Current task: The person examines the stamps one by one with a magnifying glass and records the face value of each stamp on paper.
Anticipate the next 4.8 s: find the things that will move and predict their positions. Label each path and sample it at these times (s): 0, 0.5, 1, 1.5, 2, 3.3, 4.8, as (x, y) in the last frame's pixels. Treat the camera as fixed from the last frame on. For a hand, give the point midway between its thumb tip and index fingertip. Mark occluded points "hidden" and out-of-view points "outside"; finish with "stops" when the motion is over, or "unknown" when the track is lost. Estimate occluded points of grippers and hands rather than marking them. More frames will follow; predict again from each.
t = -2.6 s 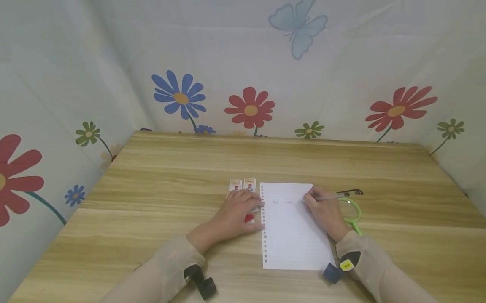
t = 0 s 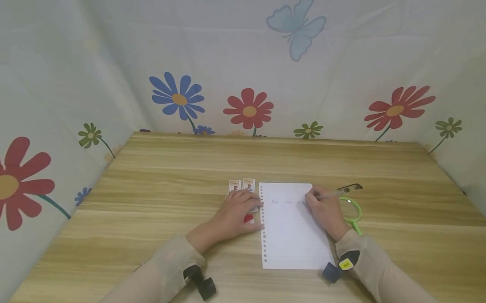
clear pen with black cap: (333, 193) (337, 195) (338, 199) (337, 214) (337, 226) (364, 231) (359, 272)
right hand: (301, 197) (301, 194) (300, 190) (301, 187) (313, 189) (337, 182) (319, 211)

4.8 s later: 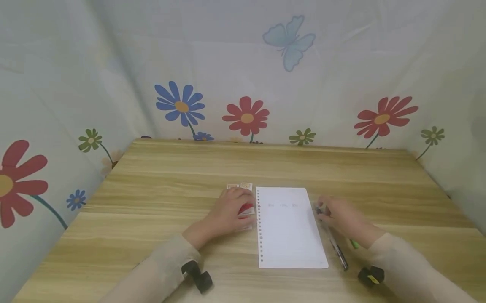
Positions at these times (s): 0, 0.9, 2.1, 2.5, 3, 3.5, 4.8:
clear pen with black cap: (332, 238) (313, 233) stops
green magnifying glass: (353, 242) (342, 218) (339, 202) (321, 180) (280, 171) (248, 180) (243, 190)
left hand: (250, 209) (231, 185) (226, 189) stops
right hand: (312, 211) (339, 219) (340, 217) (324, 196) (286, 183) (257, 187) (253, 193)

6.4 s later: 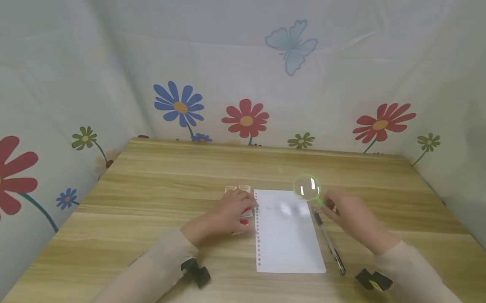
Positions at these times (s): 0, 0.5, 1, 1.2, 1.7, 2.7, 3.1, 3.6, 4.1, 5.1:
clear pen with black cap: (329, 241) (329, 241) (329, 241) (329, 241) (329, 241) (329, 241) (333, 237) (333, 224) (322, 201) (304, 184)
green magnifying glass: (312, 193) (333, 207) (342, 216) stops
right hand: (316, 208) (333, 223) (341, 229) (342, 231) (342, 232) (316, 227) (312, 227) (314, 221) (314, 207) (301, 196)

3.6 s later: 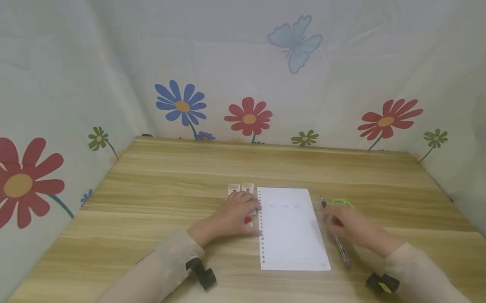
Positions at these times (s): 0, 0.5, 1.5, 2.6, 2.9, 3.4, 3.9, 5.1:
clear pen with black cap: (336, 234) (327, 215) (308, 193) (309, 189) (304, 195) (307, 202) stops
right hand: (318, 221) (318, 207) (304, 196) (278, 195) (273, 198) (272, 205) (273, 207) (275, 207)

